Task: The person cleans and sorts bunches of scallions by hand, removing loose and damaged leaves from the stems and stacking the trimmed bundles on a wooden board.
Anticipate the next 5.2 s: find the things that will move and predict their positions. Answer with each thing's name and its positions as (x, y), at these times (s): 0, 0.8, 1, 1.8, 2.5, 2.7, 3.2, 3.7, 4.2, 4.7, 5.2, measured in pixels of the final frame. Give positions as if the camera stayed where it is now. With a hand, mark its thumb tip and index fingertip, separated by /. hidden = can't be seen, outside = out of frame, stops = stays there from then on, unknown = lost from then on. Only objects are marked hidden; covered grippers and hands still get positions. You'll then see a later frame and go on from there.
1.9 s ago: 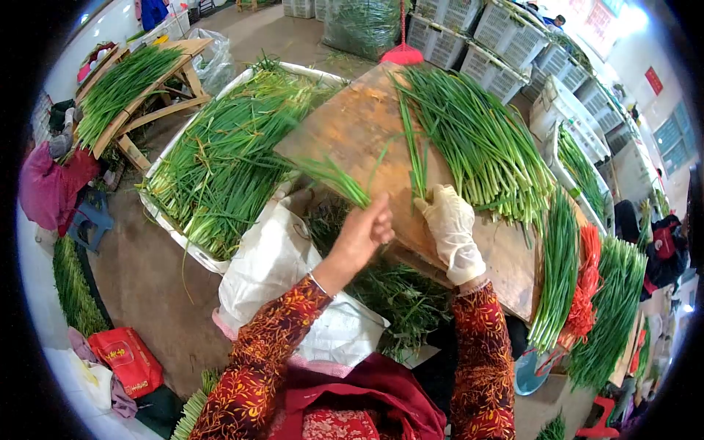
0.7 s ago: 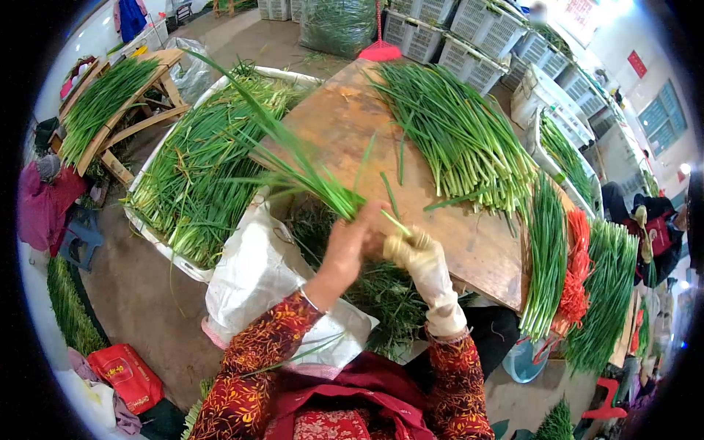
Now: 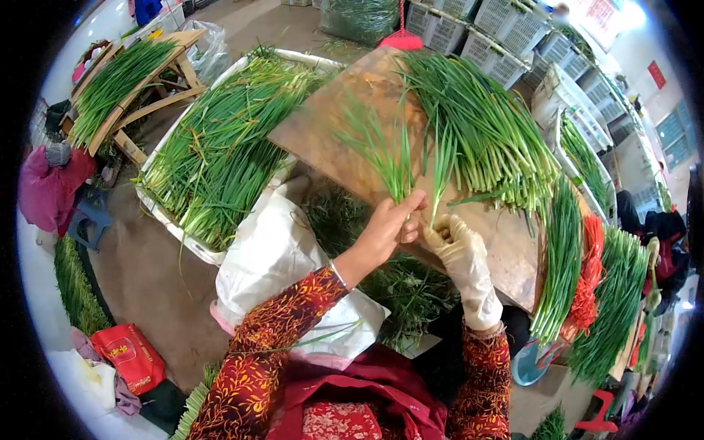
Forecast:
bunch of green scallions: (391, 170) (373, 170) (271, 115) (392, 157) (307, 122) (348, 153) (373, 168) (361, 172) (274, 123) (373, 168) (368, 170)
left hand: (419, 193)/(422, 201) (390, 190)/(400, 192) (302, 114)/(307, 110) (438, 184)/(449, 186) (351, 125)/(361, 127) (400, 170)/(407, 174) (415, 196)/(417, 193) (405, 202)/(409, 200) (342, 130)/(349, 117) (426, 198)/(431, 191) (417, 194)/(423, 192)
right hand: (428, 232)/(438, 233) (420, 232)/(412, 227) (393, 296)/(390, 281) (441, 204)/(444, 200) (448, 193)/(458, 189) (454, 187)/(465, 186) (426, 216)/(424, 219) (421, 189)/(418, 187) (421, 277)/(418, 261) (469, 207)/(472, 187) (426, 225)/(432, 223)

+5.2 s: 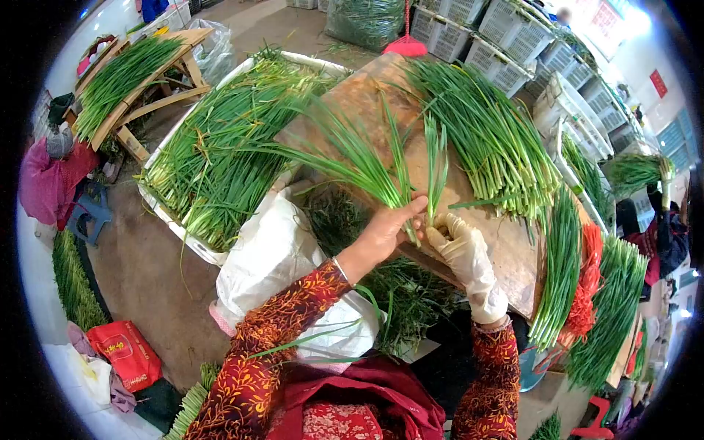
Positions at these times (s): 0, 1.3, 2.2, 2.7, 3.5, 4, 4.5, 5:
bunch of green scallions: (374, 176) (386, 147) (364, 160) (363, 160) (350, 154) (352, 151) (347, 149) (331, 140)
left hand: (422, 201)/(427, 198) (430, 172)/(436, 172) (409, 195)/(412, 196) (400, 187)/(407, 192) (389, 174)/(398, 179) (390, 182)/(396, 184) (389, 176)/(403, 184) (374, 156)/(377, 158)
right hand: (429, 231)/(435, 230) (449, 202)/(457, 203) (419, 199)/(421, 199) (416, 201)/(421, 193) (422, 190)/(419, 189) (411, 201)/(416, 191) (413, 213)/(414, 212) (413, 179)/(429, 182)

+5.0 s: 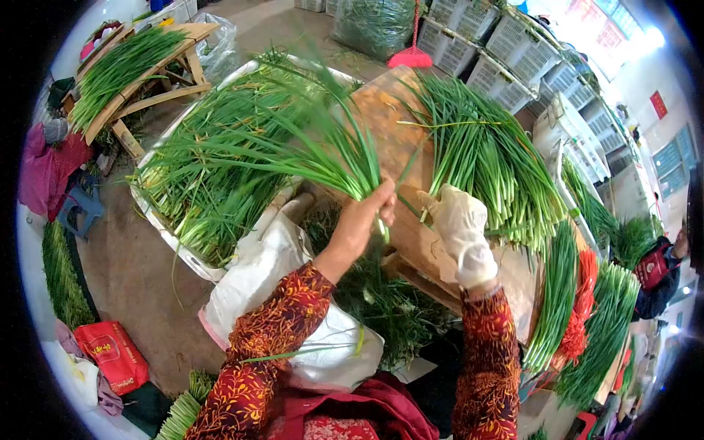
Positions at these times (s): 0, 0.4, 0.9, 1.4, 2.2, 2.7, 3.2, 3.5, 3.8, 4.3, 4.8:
bunch of green scallions: (343, 163) (365, 174) (384, 184) (385, 181) (372, 171) (388, 183) (391, 183) (358, 169) (372, 172) stops
left hand: (389, 184)/(391, 185) (409, 205)/(413, 205) (421, 215)/(427, 213) (417, 219)/(423, 216) (412, 201)/(413, 203) (430, 224)/(434, 216) (426, 222)/(429, 213) (401, 198)/(402, 197) (418, 212)/(417, 209) stops
right hand: (424, 207)/(440, 211) (445, 206)/(438, 213) (430, 231)/(418, 239) (431, 199)/(431, 193) (439, 209)/(450, 215) (436, 239)/(432, 242) (440, 214)/(443, 211) (438, 274)/(434, 272) (442, 244)/(446, 234) (450, 226)/(438, 231) (428, 233)/(427, 234)

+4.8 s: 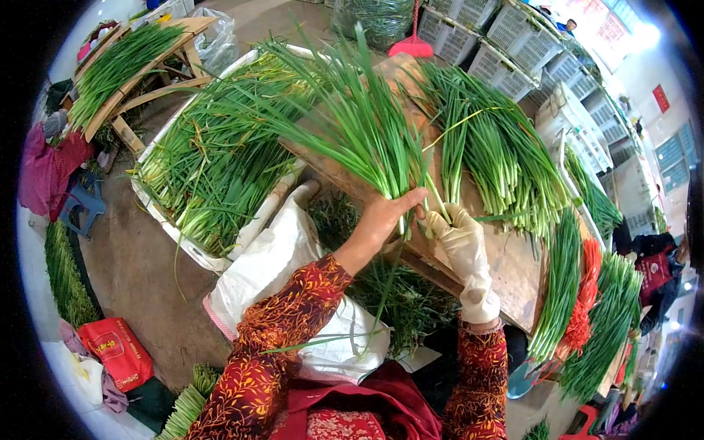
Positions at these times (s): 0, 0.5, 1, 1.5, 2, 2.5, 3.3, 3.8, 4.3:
bunch of green scallions: (376, 151) (375, 155) (368, 152) (367, 141) (367, 154) (363, 152) (341, 146) (309, 124) (374, 159)
left hand: (424, 193)/(422, 195) (425, 199)/(419, 195) (416, 196)/(409, 190) (418, 198)/(412, 197) (402, 193)/(409, 184) (406, 190)/(412, 185) (390, 171)/(398, 153) (354, 140)/(365, 130) (422, 197)/(424, 193)
right hand: (431, 217)/(431, 219) (437, 205)/(427, 207) (441, 205)/(431, 210) (433, 209)/(434, 206) (461, 209)/(455, 202) (433, 215)/(427, 217) (408, 298)/(419, 273) (398, 318)/(402, 308) (454, 203)/(452, 205)

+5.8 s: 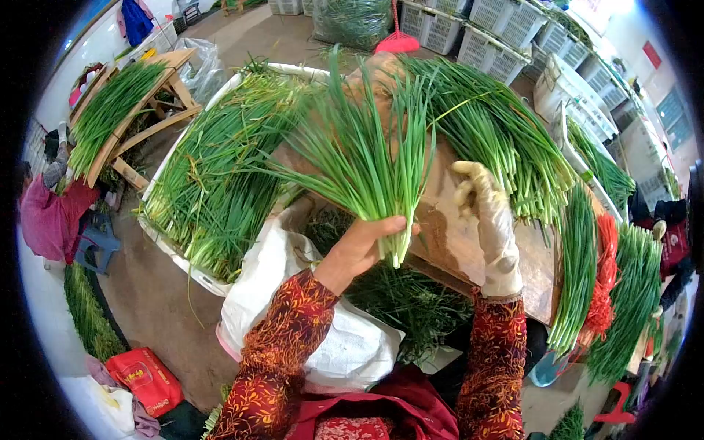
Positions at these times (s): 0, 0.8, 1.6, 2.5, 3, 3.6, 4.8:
bunch of green scallions: (376, 176) (378, 175) (384, 181) (373, 179) (380, 181) (354, 171) (482, 266)
left hand: (401, 219)/(410, 209) (412, 228)/(419, 211) (423, 231)/(430, 200) (420, 222)/(423, 197) (424, 225)/(431, 206) (381, 214)/(407, 189) (498, 367)/(510, 351)
right hand: (474, 170)/(457, 175) (450, 262)/(447, 245) (460, 233)/(463, 233) (458, 219)/(449, 224) (425, 238)/(422, 242) (459, 223)/(447, 208) (480, 387)/(480, 334)

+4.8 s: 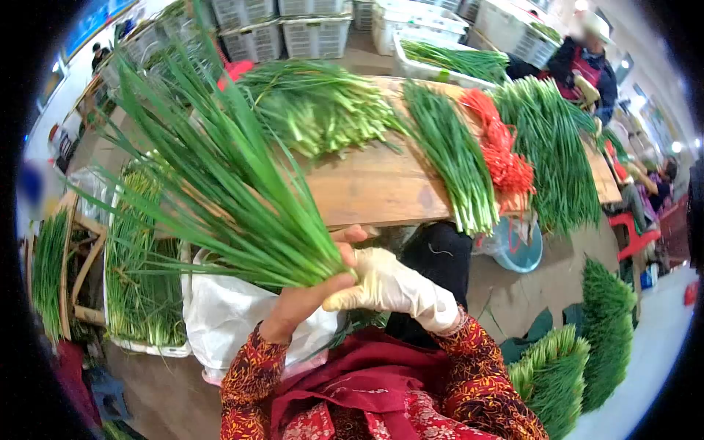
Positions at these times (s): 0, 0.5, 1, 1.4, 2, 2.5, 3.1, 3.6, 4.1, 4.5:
bunch of green scallions: (259, 209) (315, 268) (352, 208) (447, 170) (455, 163) (447, 159) stops
left hand: (353, 280)/(352, 260) (410, 259)/(401, 245) (458, 276)/(457, 270) (485, 210)/(491, 183) (442, 100)/(423, 96) (479, 178)/(484, 178) (478, 179)/(487, 178) (478, 178)/(488, 177) (482, 167)/(492, 149) (456, 216)/(449, 199)
right hand: (326, 305)/(323, 262) (455, 236)/(421, 195) (437, 307)/(426, 272) (480, 274)/(472, 285) (479, 208)/(481, 221) (492, 222)/(480, 236) (494, 217)/(494, 205) (493, 211)/(496, 208) (507, 234)/(511, 228) (469, 176)/(464, 153)

